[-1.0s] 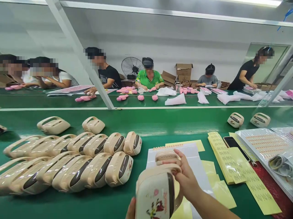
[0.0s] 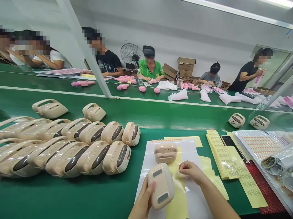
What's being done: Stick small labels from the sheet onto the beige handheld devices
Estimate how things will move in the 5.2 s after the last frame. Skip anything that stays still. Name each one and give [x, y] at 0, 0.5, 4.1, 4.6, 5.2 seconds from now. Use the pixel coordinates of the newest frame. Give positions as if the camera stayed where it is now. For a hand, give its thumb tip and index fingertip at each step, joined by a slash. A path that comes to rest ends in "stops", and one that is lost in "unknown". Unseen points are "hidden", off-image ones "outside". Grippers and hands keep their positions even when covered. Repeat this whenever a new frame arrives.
beige handheld device: [161, 185] [166, 186] [135, 156] stops
beige handheld device: [50, 109] [50, 109] [162, 158] [154, 174] [146, 190]
left hand: [153, 177]/[155, 169] [159, 178]/[159, 167] [169, 187]/[178, 185] unknown
right hand: [179, 171]/[182, 172] [168, 182]/[170, 181] [178, 161]/[184, 142] [171, 174]/[169, 166] [173, 172]/[172, 172]

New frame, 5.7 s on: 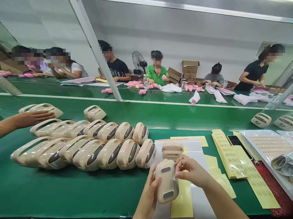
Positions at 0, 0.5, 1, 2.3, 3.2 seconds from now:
beige handheld device: [166, 181] [168, 180] [168, 180] [164, 163] [154, 130]
left hand: [158, 174]/[158, 163] [163, 174]/[159, 162] [162, 172]/[159, 163] [158, 156]/[161, 153] [143, 116]/[143, 117]
right hand: [175, 175]/[178, 174] [171, 177]/[173, 176] [172, 173]/[174, 174] [177, 163]/[191, 139] unknown

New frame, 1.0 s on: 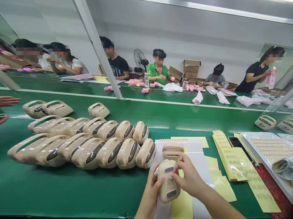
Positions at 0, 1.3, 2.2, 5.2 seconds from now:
beige handheld device: [168, 181] [164, 164] [155, 129] [155, 129]
left hand: [163, 173]/[160, 163] [160, 158]/[163, 154] [144, 115]/[143, 116] unknown
right hand: [172, 174]/[175, 175] [179, 164]/[194, 140] unknown

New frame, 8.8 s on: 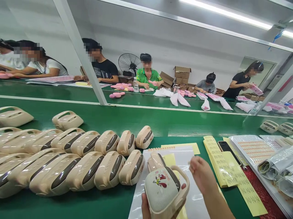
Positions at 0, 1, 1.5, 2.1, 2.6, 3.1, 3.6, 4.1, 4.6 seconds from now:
beige handheld device: [165, 192] [168, 185] [169, 186] [169, 183] [170, 186] [172, 196] [174, 205] [175, 204] [173, 203]
left hand: [148, 193]/[165, 178] [153, 185]/[168, 174] [156, 183]/[171, 174] [158, 179]/[174, 171] [162, 182]/[174, 172] outside/[169, 174] outside/[174, 183] outside/[174, 184] outside/[171, 183]
right hand: [190, 157]/[190, 168] [183, 184]/[183, 191] [191, 176]/[191, 170] [184, 181]/[186, 183] [192, 176]/[187, 175] [195, 185]/[193, 169] [185, 198]/[182, 179] [183, 197]/[182, 184] [190, 195]/[182, 173]

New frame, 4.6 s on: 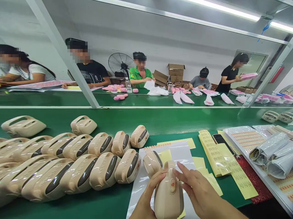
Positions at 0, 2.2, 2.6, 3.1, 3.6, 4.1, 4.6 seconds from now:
beige handheld device: [139, 137] [140, 129] [138, 166] [134, 162] [139, 165] [140, 167] [139, 169]
beige handheld device: [169, 195] [185, 120] stops
right hand: [183, 186]/[174, 166] [154, 120]/[154, 126] [163, 137]/[161, 140] [163, 140]/[164, 146] [153, 160]/[157, 163] [152, 162]/[160, 153] [151, 160]/[161, 150]

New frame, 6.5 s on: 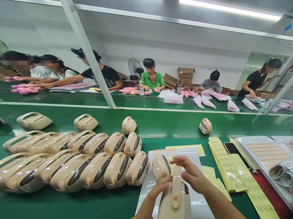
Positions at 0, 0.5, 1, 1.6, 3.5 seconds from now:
beige handheld device: [137, 168] [137, 168] [137, 168] [137, 168] [122, 170]
beige handheld device: [175, 198] [185, 125] [182, 140] [181, 160] [190, 127]
right hand: [179, 176]/[172, 168] [187, 118]/[187, 118] [187, 129]/[188, 130] [190, 145]/[190, 149] [135, 151]/[129, 151]

